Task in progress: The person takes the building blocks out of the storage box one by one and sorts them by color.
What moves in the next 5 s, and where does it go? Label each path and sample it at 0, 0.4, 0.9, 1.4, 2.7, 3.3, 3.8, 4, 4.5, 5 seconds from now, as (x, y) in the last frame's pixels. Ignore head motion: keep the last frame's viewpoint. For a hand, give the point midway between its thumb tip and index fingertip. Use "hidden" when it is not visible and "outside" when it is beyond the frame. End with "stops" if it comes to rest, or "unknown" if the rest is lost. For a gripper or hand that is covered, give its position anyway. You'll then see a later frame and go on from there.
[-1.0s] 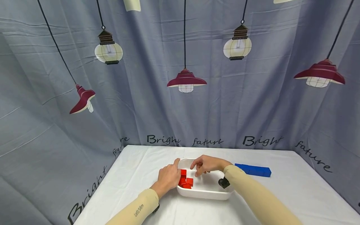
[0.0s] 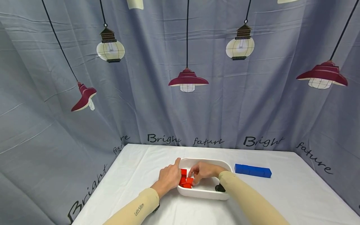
flat red block: (190, 181) (190, 181) (191, 181) (198, 175) (231, 172) (244, 178) (251, 185) (252, 186) (251, 189) (249, 189)
right hand: (196, 182) (196, 182) (198, 182) (205, 176) (238, 174) (251, 180) (257, 185) (258, 187) (257, 190) (256, 190)

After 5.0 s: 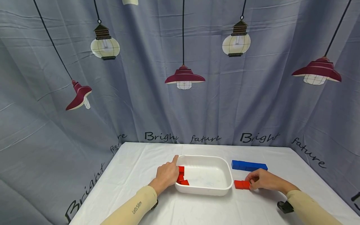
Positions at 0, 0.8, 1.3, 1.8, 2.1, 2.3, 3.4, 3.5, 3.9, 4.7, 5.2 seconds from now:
red cube block: (182, 170) (182, 170) (182, 170) (182, 170) (182, 170) (182, 170) (182, 170) (182, 170) (182, 170) (183, 171) (190, 170)
right hand: (252, 186) (247, 178) (233, 166) (214, 160) (203, 160) (199, 161) (188, 171) (188, 171) (187, 171) (190, 171) (196, 169)

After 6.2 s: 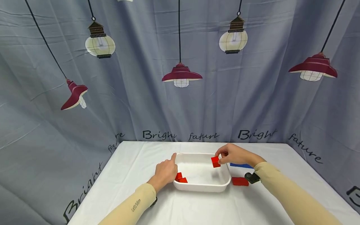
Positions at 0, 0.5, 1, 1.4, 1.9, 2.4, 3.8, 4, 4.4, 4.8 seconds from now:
red cube block: (215, 162) (231, 165) (241, 169) (249, 173) (253, 178) (252, 180) stops
right hand: (222, 161) (237, 164) (247, 168) (254, 172) (259, 176) (258, 179) (242, 169) (239, 168) (229, 166) (219, 166)

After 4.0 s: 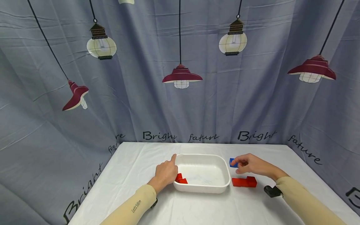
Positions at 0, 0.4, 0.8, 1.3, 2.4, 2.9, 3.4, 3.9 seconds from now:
right hand: (239, 169) (229, 167) (219, 167) (206, 168) (189, 173) (187, 176) stops

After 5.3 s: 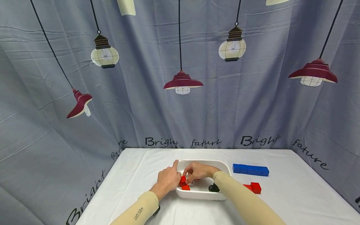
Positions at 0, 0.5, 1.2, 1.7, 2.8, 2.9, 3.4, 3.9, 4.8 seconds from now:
red cube block: (183, 180) (187, 180) (202, 175) (222, 173) (256, 178) (258, 178) (264, 181) (264, 188) (263, 188)
right hand: (190, 181) (194, 180) (210, 174) (229, 173) (263, 176) (265, 177) (272, 180) (272, 187) (269, 186)

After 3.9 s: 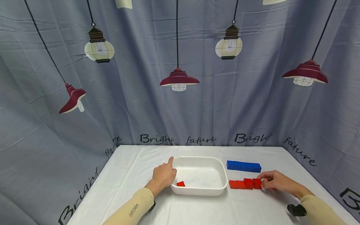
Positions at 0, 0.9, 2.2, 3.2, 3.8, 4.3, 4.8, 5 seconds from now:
right hand: (264, 183) (262, 182) (231, 172) (201, 172) (192, 178) (189, 184) stops

